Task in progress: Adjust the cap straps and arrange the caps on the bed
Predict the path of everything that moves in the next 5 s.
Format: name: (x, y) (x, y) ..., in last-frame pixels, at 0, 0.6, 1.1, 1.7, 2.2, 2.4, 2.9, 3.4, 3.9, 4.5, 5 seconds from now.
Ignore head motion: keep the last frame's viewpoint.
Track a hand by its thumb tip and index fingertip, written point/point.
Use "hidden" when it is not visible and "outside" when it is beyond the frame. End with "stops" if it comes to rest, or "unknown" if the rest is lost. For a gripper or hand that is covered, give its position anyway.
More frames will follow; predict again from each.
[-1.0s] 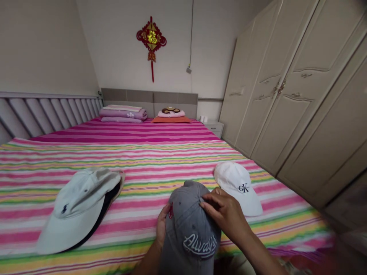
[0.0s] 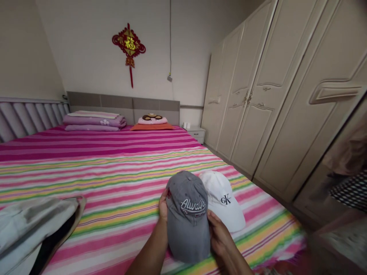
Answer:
gray "Always" cap: (188, 214) (189, 202) (190, 207) (189, 209) (189, 210) (189, 211) (188, 213) (183, 219) stops
white cap with polo player logo: (29, 231) (29, 231) (29, 231) (29, 231) (29, 231) (29, 231) (29, 231) (29, 231) (29, 231) outside outside
right hand: (205, 212)/(202, 208) (203, 200)/(203, 201) (202, 204)/(200, 205) (213, 219)/(212, 215) (204, 238)/(208, 260) (204, 237)/(205, 255) (204, 242)/(202, 255) outside outside unknown

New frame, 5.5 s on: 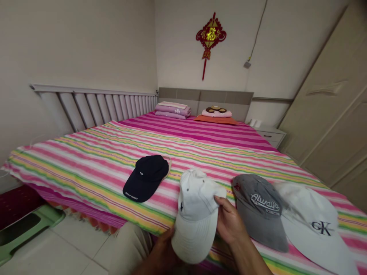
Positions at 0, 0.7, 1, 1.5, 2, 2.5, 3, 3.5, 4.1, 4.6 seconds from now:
white cap with polo player logo: (197, 212) (203, 227) (205, 226) (203, 231) (212, 236) (205, 238) (199, 235) (208, 240) (211, 246) (210, 244)
left hand: (175, 227)/(189, 225) (174, 205)/(179, 202) (173, 204)/(181, 203) (170, 199)/(183, 203) (177, 197)/(189, 194) (174, 200)/(179, 197) (177, 192)/(179, 196) (184, 196)/(187, 196) (203, 197)/(204, 197) (210, 195)/(215, 187)
right hand: (213, 196)/(212, 192) (236, 202)/(233, 199) (240, 206)/(239, 203) (235, 208)/(232, 205) unknown

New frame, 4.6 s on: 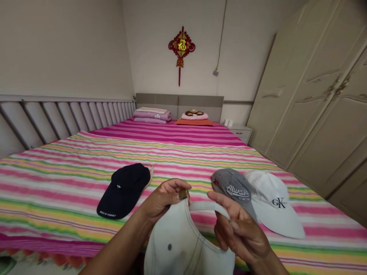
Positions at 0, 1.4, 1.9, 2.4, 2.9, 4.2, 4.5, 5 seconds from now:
white cap with polo player logo: (188, 243) (196, 239) (202, 245) (199, 248) (198, 252) (195, 250) (194, 251) (191, 252)
left hand: (184, 196)/(189, 186) (192, 198)/(195, 187) (201, 212)/(205, 197) (199, 212)/(207, 195) (200, 217)/(206, 200) (197, 216)/(193, 200) (197, 216)/(193, 197) (195, 217)/(191, 192)
right hand: (231, 223)/(211, 194) (216, 195)/(210, 198) (212, 200)/(216, 209) (207, 199)/(215, 213) (204, 205)/(213, 218) (202, 206)/(207, 216) (203, 210)/(209, 210) (202, 211)/(205, 222)

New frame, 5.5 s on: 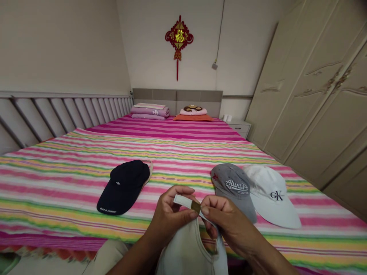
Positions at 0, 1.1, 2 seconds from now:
left hand: (198, 213)/(191, 193) (183, 187)/(193, 190) (196, 210)/(196, 216)
right hand: (201, 206)/(205, 217) (205, 205)/(206, 202) (204, 203)/(205, 203)

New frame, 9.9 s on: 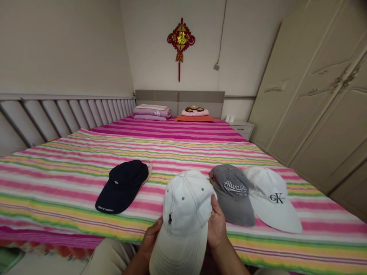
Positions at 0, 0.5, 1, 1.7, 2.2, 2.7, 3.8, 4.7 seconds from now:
white cap with polo player logo: (183, 220) (181, 216) (186, 215) (191, 220) (188, 209) (193, 181) (197, 187) (197, 188)
left hand: (166, 221)/(173, 218) (159, 221)/(162, 205) (168, 223)/(170, 208) (171, 226)/(175, 211) (173, 211)/(173, 196) (182, 184)/(181, 175) (185, 190)/(187, 186) (188, 207)/(185, 197)
right hand: (208, 194)/(198, 191) (208, 193)/(206, 190) (207, 198)/(195, 195) (214, 197)/(205, 194) (214, 205)/(202, 204) (206, 197)/(207, 198) (208, 207)/(213, 207) (205, 213)/(206, 213)

